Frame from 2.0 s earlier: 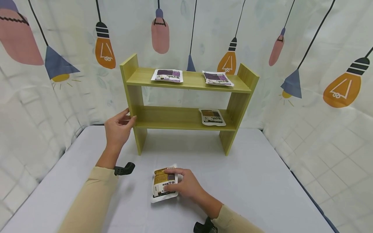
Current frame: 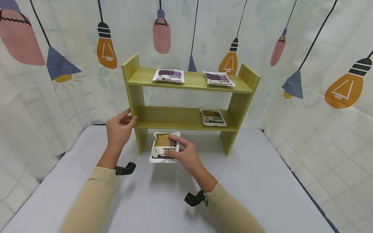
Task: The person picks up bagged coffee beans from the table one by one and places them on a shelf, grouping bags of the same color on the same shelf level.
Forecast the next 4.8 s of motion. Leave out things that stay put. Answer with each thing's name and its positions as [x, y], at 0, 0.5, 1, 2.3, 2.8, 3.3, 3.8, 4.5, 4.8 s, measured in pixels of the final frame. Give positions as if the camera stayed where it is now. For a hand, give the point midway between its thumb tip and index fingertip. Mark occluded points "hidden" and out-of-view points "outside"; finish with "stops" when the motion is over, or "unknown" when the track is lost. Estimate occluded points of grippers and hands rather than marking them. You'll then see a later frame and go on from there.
white and yellow coffee bean bag: [166, 148] [165, 139] [164, 133] [165, 130] [165, 127] [165, 124] stops
right hand: [160, 146] [160, 138] [159, 132] [157, 133] [158, 130] [159, 126] [159, 124] [158, 128] [158, 129]

